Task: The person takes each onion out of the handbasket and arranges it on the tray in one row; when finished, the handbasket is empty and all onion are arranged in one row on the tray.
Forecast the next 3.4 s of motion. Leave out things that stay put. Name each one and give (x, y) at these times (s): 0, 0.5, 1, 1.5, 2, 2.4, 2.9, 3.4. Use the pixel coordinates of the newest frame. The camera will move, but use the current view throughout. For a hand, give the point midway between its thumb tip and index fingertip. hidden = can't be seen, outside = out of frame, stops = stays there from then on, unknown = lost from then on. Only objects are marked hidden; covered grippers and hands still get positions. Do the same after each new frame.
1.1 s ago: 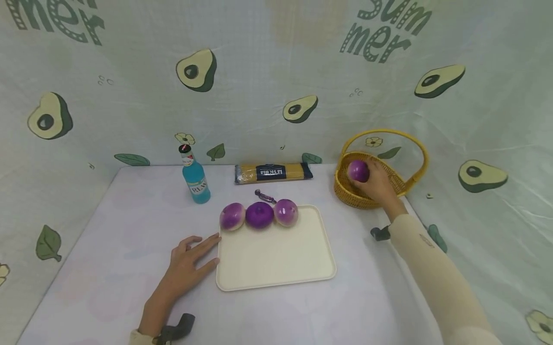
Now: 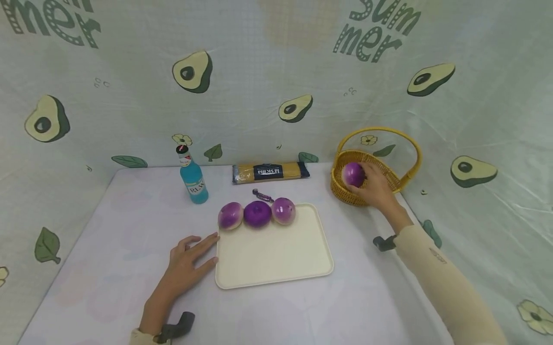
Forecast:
purple onion: (353, 174) (350, 178) (344, 182) (335, 188) (327, 192) (321, 197) (313, 202) (309, 207)
right hand: (358, 176) (354, 179) (347, 184) (338, 190) (330, 195) (324, 199) (316, 205) (312, 209)

